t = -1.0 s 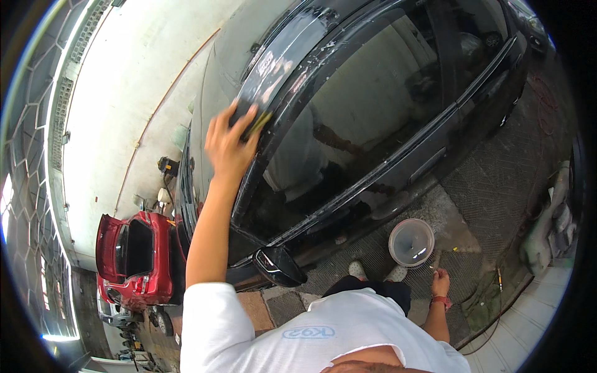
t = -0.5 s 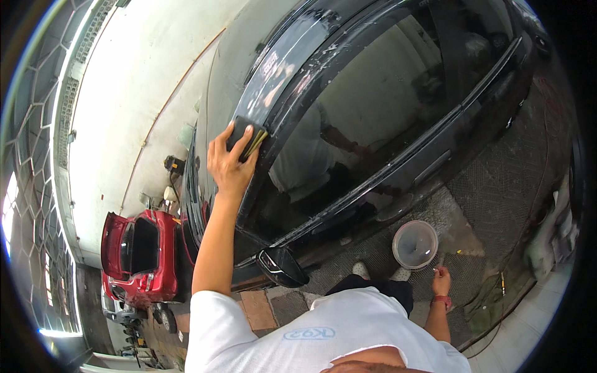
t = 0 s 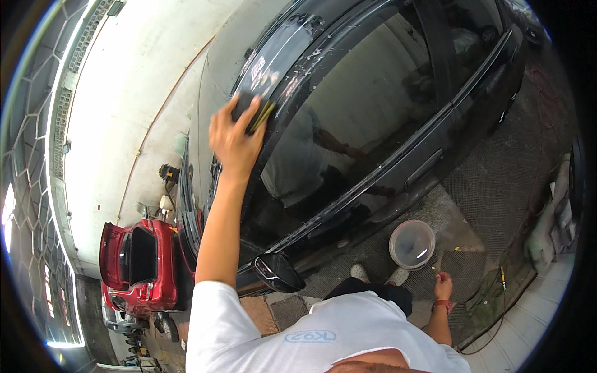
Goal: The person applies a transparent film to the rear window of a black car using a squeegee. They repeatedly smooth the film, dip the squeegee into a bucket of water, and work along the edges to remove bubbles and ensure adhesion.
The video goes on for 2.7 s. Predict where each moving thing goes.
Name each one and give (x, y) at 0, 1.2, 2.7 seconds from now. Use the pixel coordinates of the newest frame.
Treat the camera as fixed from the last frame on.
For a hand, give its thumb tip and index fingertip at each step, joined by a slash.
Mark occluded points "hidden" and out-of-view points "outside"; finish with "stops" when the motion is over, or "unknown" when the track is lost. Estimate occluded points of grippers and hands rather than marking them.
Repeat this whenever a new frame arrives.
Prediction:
black and yellow squeegee block: (254, 112) (231, 113) (233, 126)
left hand: (262, 116)/(259, 97) (238, 125)/(232, 103) (240, 135)/(233, 116)

